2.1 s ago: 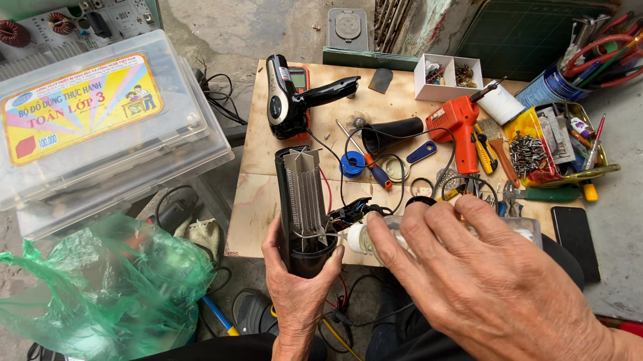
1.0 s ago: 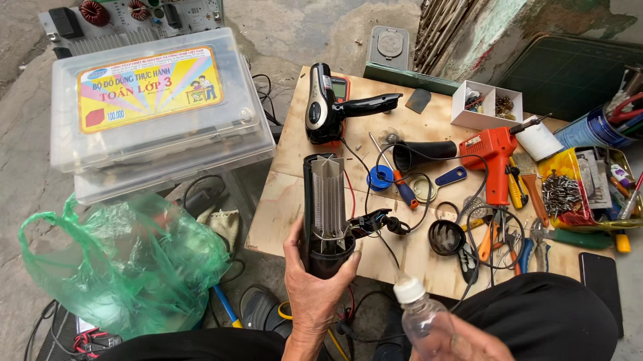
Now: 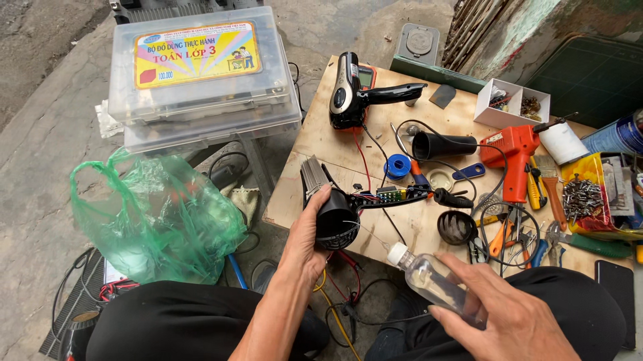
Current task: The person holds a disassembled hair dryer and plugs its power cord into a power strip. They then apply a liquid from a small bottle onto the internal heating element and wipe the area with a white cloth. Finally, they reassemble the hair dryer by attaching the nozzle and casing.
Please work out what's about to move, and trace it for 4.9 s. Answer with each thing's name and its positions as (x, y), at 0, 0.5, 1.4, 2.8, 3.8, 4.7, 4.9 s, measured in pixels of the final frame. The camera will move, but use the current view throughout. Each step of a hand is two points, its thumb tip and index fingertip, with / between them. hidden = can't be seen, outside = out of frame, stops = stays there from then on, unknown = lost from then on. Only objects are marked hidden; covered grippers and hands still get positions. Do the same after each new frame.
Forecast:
opened black hair dryer with heating element: (329, 207) (318, 208) (326, 214) (350, 230) (352, 231) (324, 249) (313, 250)
clear needle-tip oil bottle: (440, 285) (415, 257) (397, 230) (422, 228) (423, 231) (452, 288) (443, 289)
left hand: (328, 187)/(334, 193) (316, 186)/(320, 196) (317, 184)/(328, 198) (336, 200)/(352, 216) (337, 201)/(353, 217) (340, 234)/(326, 241) (335, 254)/(303, 244)
right hand: (438, 312)/(439, 250) (417, 280)/(407, 227) (418, 260)/(396, 212) (450, 248)/(404, 216) (452, 251)/(405, 219) (469, 322)/(456, 258) (451, 320)/(436, 264)

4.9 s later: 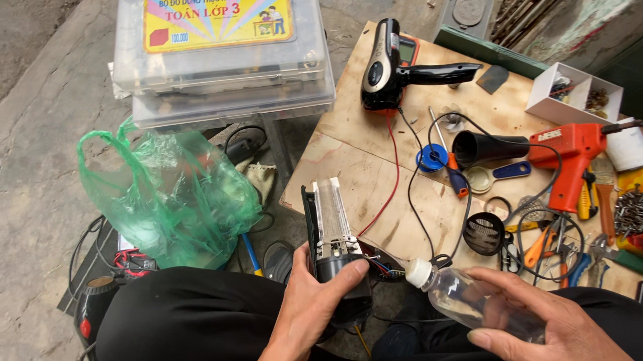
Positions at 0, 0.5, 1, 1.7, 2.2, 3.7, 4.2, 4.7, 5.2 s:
opened black hair dryer with heating element: (337, 251) (326, 244) (332, 238) (340, 241) (344, 243) (347, 247) stops
clear needle-tip oil bottle: (475, 304) (478, 304) (478, 322) (484, 327) (495, 325) (489, 308) (481, 313) (484, 310) (484, 309)
left hand: (364, 261)/(325, 240) (361, 269)/(311, 230) (368, 276)/(314, 225) (364, 289)/(315, 219) (368, 294)/(321, 216) (372, 298)/(326, 221) stops
right hand: (481, 339)/(469, 274) (483, 354)/(468, 293) (492, 341)/(473, 293) outside/(467, 294) outside/(485, 287) (480, 359)/(456, 305) outside/(445, 317) outside/(449, 316) outside/(452, 311)

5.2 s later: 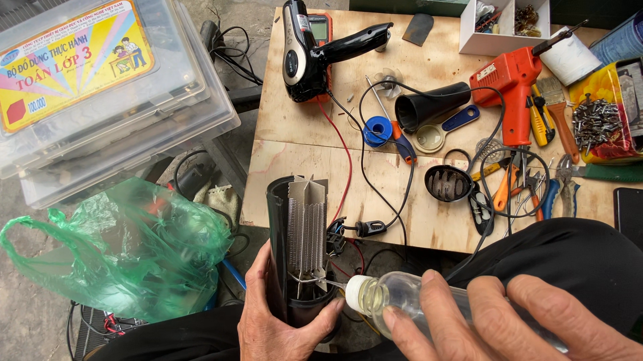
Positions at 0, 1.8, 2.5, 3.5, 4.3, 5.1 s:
opened black hair dryer with heating element: (303, 261) hidden (308, 194) (303, 197) (301, 195) (308, 192)
clear needle-tip oil bottle: (422, 305) (449, 46) (450, 36) stops
right hand: (445, 351)/(402, 307) (440, 50)/(471, 32) (378, 194)/(377, 187) (346, 224)/(347, 198) (330, 216)/(308, 188) (339, 199)/(323, 178)

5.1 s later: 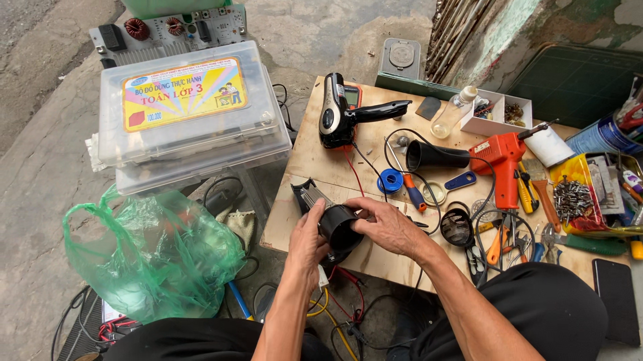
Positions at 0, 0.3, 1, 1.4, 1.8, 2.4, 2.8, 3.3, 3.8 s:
opened black hair dryer with heating element: (329, 217) (337, 215) (366, 211) (374, 206) (385, 191) (356, 194) (342, 198) (340, 202) (353, 198)
left hand: (326, 200)/(314, 213) (328, 200)/(341, 211) (333, 202)/(340, 204) (330, 200)/(335, 205) (332, 200)/(341, 205) (332, 202)/(338, 204) (336, 204)/(336, 209) (343, 205)/(330, 212) (345, 205)/(340, 208)
right hand: (355, 226)/(341, 207) (362, 219)/(358, 190) (504, 284)/(500, 267) outside (378, 231)/(380, 224) (359, 232)/(358, 222) (362, 233)/(361, 225) (364, 232)/(367, 239) (363, 234)/(365, 236)

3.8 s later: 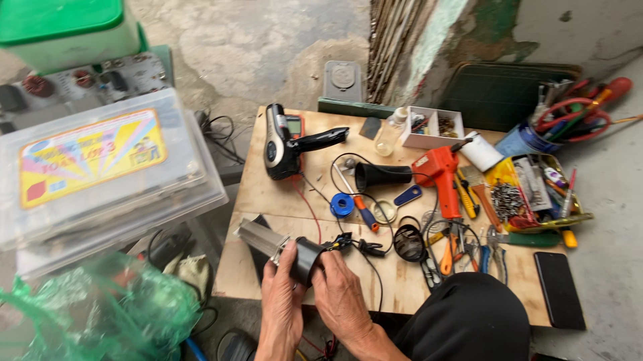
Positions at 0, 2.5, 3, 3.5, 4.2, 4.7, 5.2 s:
opened black hair dryer with heating element: (283, 252) (274, 261) stops
white tissue roll: (481, 151) (475, 144) (476, 140) (482, 207) (353, 246) (348, 258) (340, 269)
left hand: (292, 244)/(289, 246) (276, 299)/(274, 281) unknown
right hand: (317, 268)/(319, 269) (467, 154)/(480, 137) (478, 152)/(489, 125) (516, 208)/(495, 174) (429, 251)/(397, 238) (417, 217)/(393, 205) (409, 215)/(390, 198)

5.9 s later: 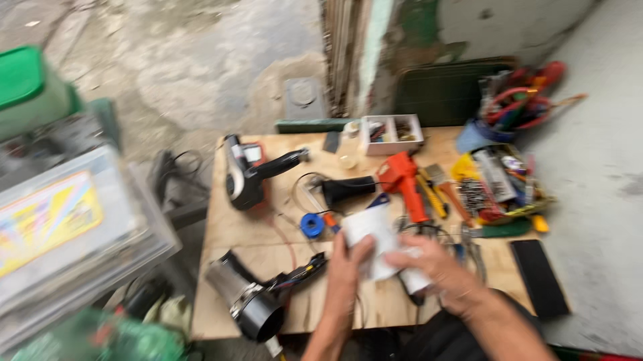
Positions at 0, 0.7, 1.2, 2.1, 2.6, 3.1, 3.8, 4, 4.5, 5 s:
opened black hair dryer with heating element: (247, 298) (249, 296) (251, 294) (254, 286) stops
white tissue roll: (372, 241) (429, 168) stops
torn piece of white tissue: (417, 278) (425, 256) (336, 357) (304, 317) (279, 324) (274, 331) (282, 308) (278, 321) (277, 330) (281, 325)
left hand: (369, 239)/(357, 225) (247, 312)/(235, 317) (251, 298)/(236, 311) (256, 289)/(263, 302) (259, 289)/(260, 305) (260, 288)/(257, 308) (261, 293)/(262, 302) (262, 294)/(261, 302) (262, 293)/(259, 303) (267, 296)/(254, 300)
right hand: (389, 250)/(381, 247) (410, 244)/(407, 230) (327, 334)/(318, 327) (309, 308)/(310, 296) (281, 309)/(276, 306) (280, 305)/(279, 305) (278, 304)/(281, 310) (278, 304)/(275, 311) (278, 307)/(277, 315) (282, 311)/(284, 308)

